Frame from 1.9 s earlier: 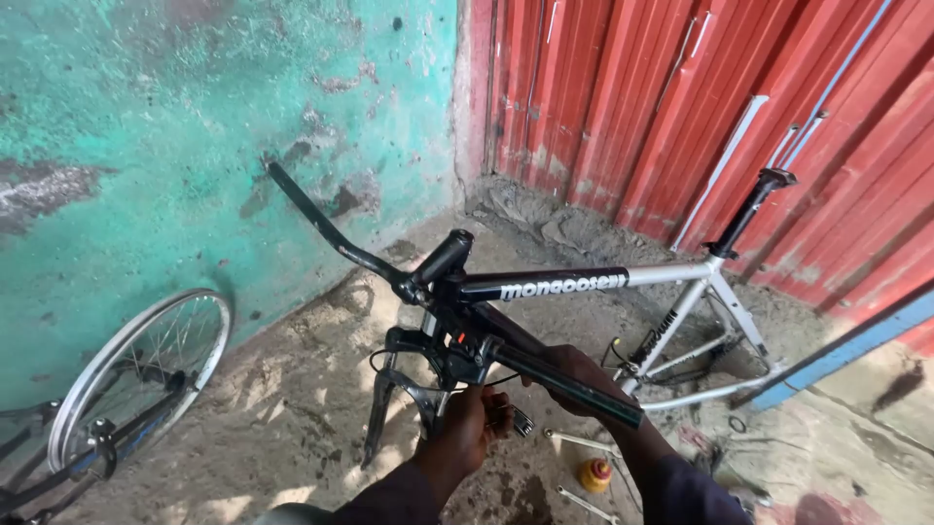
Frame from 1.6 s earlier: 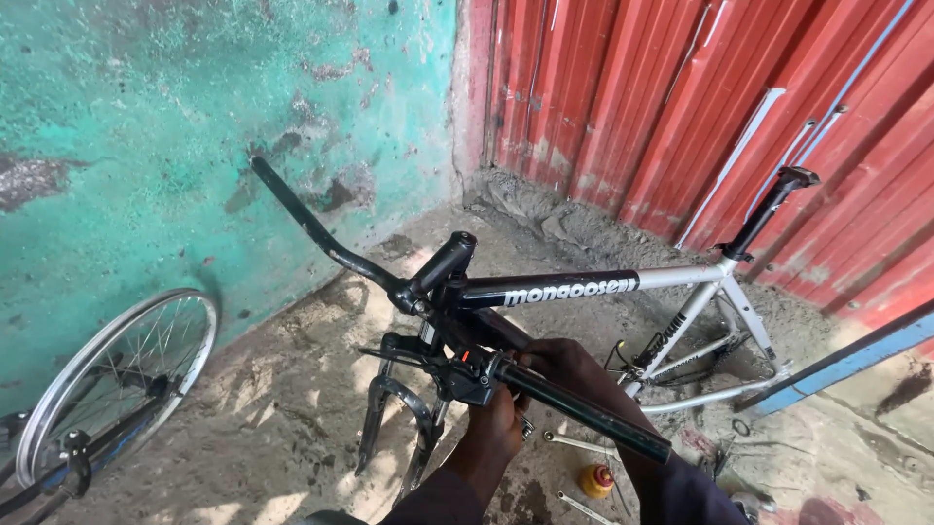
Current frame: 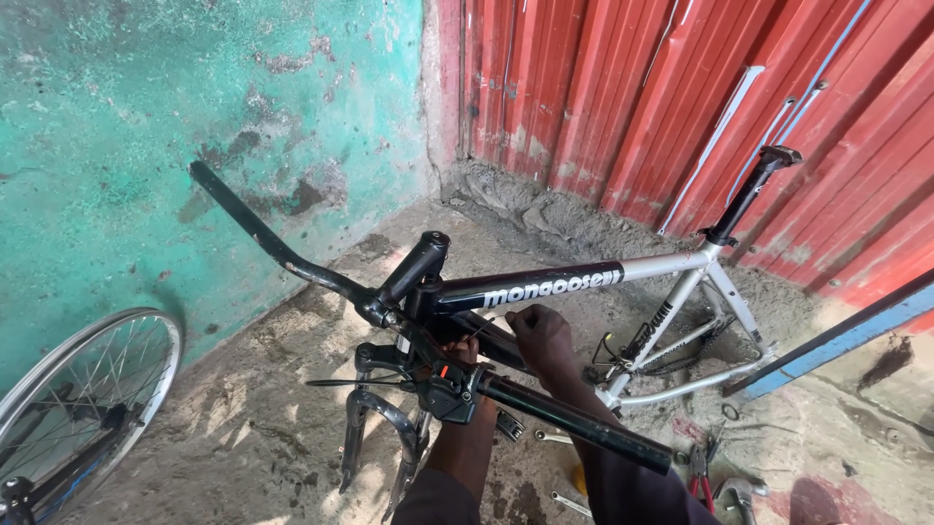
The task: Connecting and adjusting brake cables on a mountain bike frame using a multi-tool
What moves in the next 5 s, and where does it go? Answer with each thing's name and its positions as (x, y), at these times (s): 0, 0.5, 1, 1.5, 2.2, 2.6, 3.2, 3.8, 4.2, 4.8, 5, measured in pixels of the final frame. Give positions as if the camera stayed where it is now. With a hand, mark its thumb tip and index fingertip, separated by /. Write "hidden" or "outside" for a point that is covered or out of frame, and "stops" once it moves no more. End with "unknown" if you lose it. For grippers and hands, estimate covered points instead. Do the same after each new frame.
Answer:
left hand: (453, 358)/(453, 349) (439, 360)/(437, 341) (452, 332)/(435, 332) (457, 322)/(437, 330) (399, 351)/(423, 333) (413, 360)/(422, 335) (431, 349)/(436, 331) (414, 347)/(416, 340) (412, 349)/(419, 338) stops
right hand: (505, 323)/(513, 334) (501, 315)/(507, 327) (508, 315)/(512, 327) (509, 320)/(513, 330) (513, 315)/(516, 324) (520, 314)/(522, 320) (519, 307)/(518, 313) (513, 311)/(512, 310) (512, 317)/(505, 315) (504, 308)/(500, 314) (503, 308)/(501, 311)

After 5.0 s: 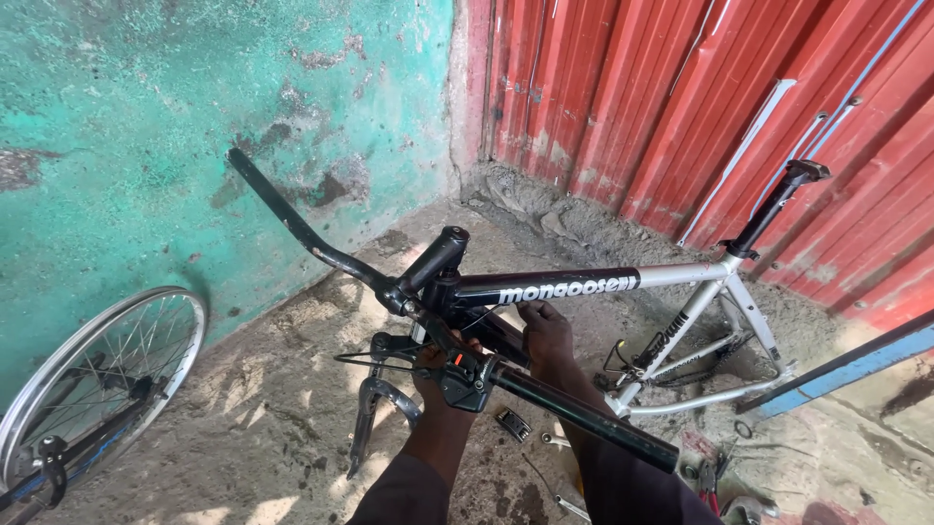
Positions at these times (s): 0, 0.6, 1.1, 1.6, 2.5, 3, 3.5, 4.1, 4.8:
black bicycle handlebar: (395, 296) (395, 296) (395, 296) (393, 293) (365, 320) (363, 311) stops
black and silver Mongoose bike frame: (607, 281) (607, 281) (607, 281) (603, 277) (614, 307) stops
thin cable with black housing: (337, 357) (329, 359) (328, 350) (331, 332) (299, 341) (301, 344) (313, 357) (305, 348) (293, 337)
left hand: (428, 345)/(443, 334) (432, 351)/(446, 326) (450, 341)/(421, 347) (458, 317)/(412, 321) (460, 338)/(429, 334) (439, 354)/(442, 347) (433, 375)/(439, 358) (466, 356)/(466, 352) (449, 354)/(452, 353)
right hand: (522, 306)/(520, 309) (514, 308)/(509, 313) (518, 302)/(516, 308) (536, 315)/(540, 321) (487, 362)/(473, 364) (524, 335)/(516, 353) (522, 329)/(507, 341) (522, 335)/(510, 337) (517, 333)/(515, 338)

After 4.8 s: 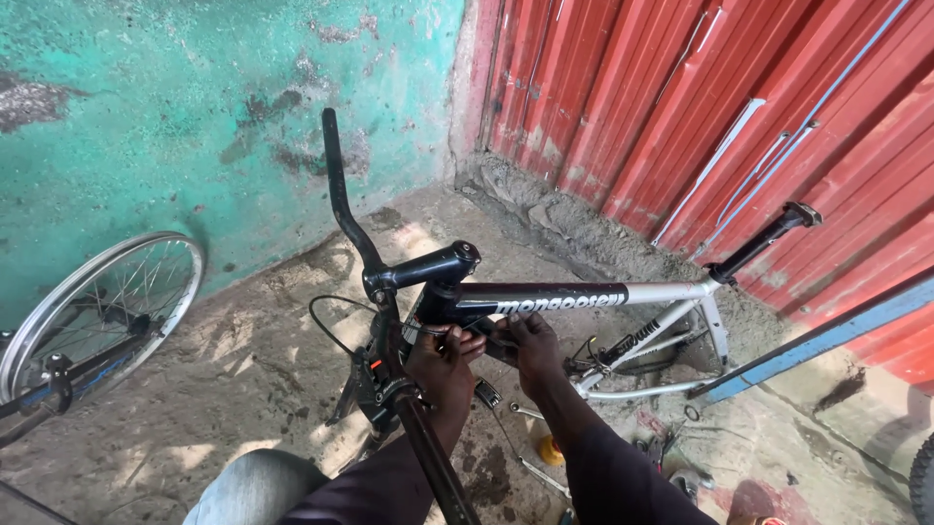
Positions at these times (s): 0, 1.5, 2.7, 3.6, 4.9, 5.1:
thin cable with black housing: (311, 303) (313, 310) (321, 315) (294, 304) (310, 326) (300, 323)
left hand: (450, 329)/(453, 328) (439, 358)/(439, 355) (448, 353)/(452, 352) (401, 340)/(407, 338) (454, 369)/(462, 365) (445, 363)/(449, 360)
right hand: (511, 315)/(508, 320) (497, 323)/(488, 327) (516, 357)/(508, 372) (525, 372)/(520, 376) (527, 358)/(524, 364) (530, 365)/(526, 366)

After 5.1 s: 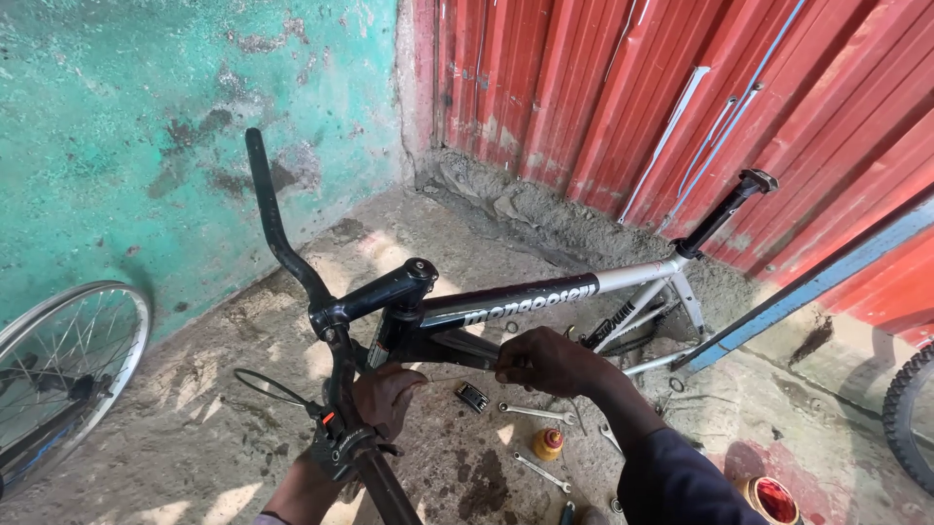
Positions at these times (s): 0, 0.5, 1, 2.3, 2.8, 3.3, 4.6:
thin cable with black housing: (238, 372) (174, 391) (246, 370) (309, 358) (290, 355) (255, 364) (279, 375)
short black cable housing: (578, 416) (616, 409) (553, 408) (541, 406) (511, 423) (494, 404) (491, 377)
left hand: (413, 387)/(418, 383) (367, 377)/(346, 367) (383, 405)/(365, 384) (453, 383)/(428, 332) (509, 445)/(503, 414) (452, 382)/(480, 403) (442, 376)/(469, 379)
right hand: (503, 380)/(500, 380) (547, 363)/(544, 368) (531, 341)/(525, 347) (518, 330)/(506, 339) (519, 310)/(502, 323) (513, 407)/(498, 403) (593, 340)/(585, 335)

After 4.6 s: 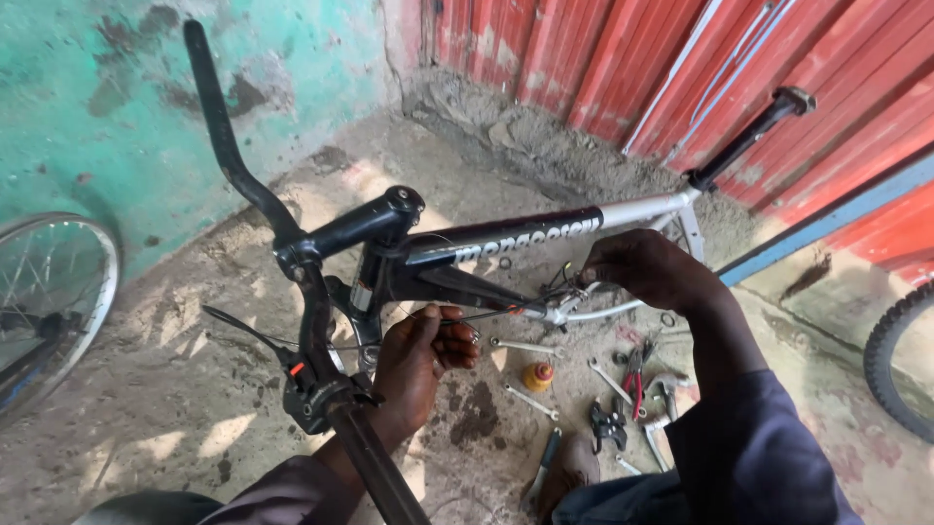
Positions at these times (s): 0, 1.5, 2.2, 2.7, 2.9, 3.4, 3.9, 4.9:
thin cable with black housing: (206, 309) outside stops
short black cable housing: (485, 314) (570, 402) hidden hidden hidden hidden hidden hidden
black brake lever: (613, 435) hidden (475, 504) outside outside outside outside outside
black brake lever: (603, 416) hidden (458, 402) (445, 398) (449, 406) (453, 395) (544, 377) (461, 437)
left hand: (431, 312)/(460, 315) (534, 392)/(534, 383) (448, 432)/(447, 426) (402, 476)/(414, 466) (431, 485)/(435, 475) (421, 440)/(407, 420) (413, 440)/(422, 441) (407, 453)/(428, 456)
right hand: (596, 275)/(587, 269) (623, 398)/(631, 405) (488, 420)/(484, 414) (465, 452)/(462, 450) (482, 442)/(480, 422) (473, 440)/(483, 405) (568, 409)/(566, 371) (504, 467)/(477, 433)

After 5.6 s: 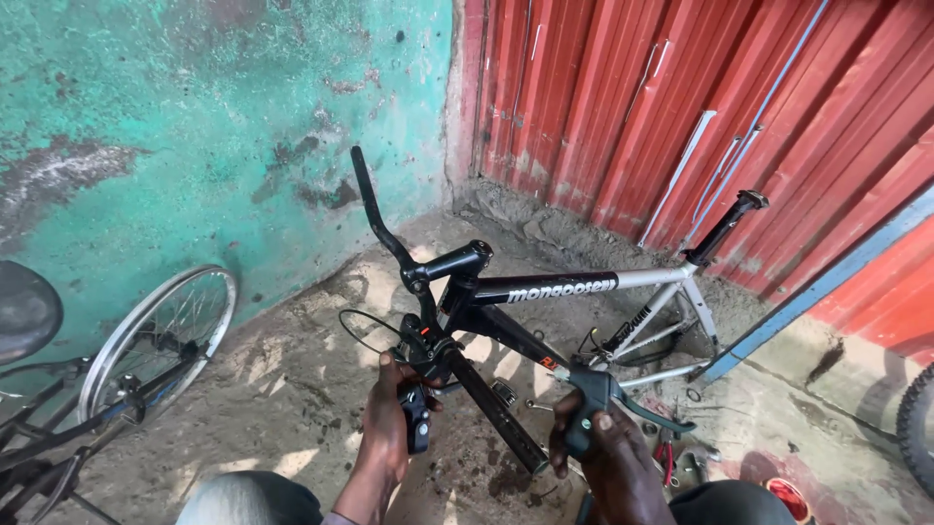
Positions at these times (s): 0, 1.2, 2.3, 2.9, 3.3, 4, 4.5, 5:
black bicycle handlebar: (416, 277) (416, 277) (416, 277) (409, 286) (393, 287) (393, 296) (378, 300) (385, 307)
black brake lever: (416, 414) (444, 433) (518, 482) (504, 521) outside (508, 463) (443, 387) (439, 391)
black brake lever: (595, 397) (606, 400) (608, 461) (609, 486) (607, 508) (579, 426) (464, 344) (705, 341)
left hand: (380, 352)/(420, 368) (403, 374)/(453, 390) (508, 456)/(528, 451) (389, 332)/(426, 336) (392, 332)/(427, 331) (427, 334)/(449, 335) (430, 344)/(447, 346) (422, 343)/(446, 342)
right hand: (599, 411)/(555, 407) (589, 422)/(577, 408) (559, 489)/(556, 473) (541, 513)/(538, 475) (542, 522)/(546, 474) (544, 451)/(557, 421) (477, 375)/(479, 362) (725, 310)/(706, 327)

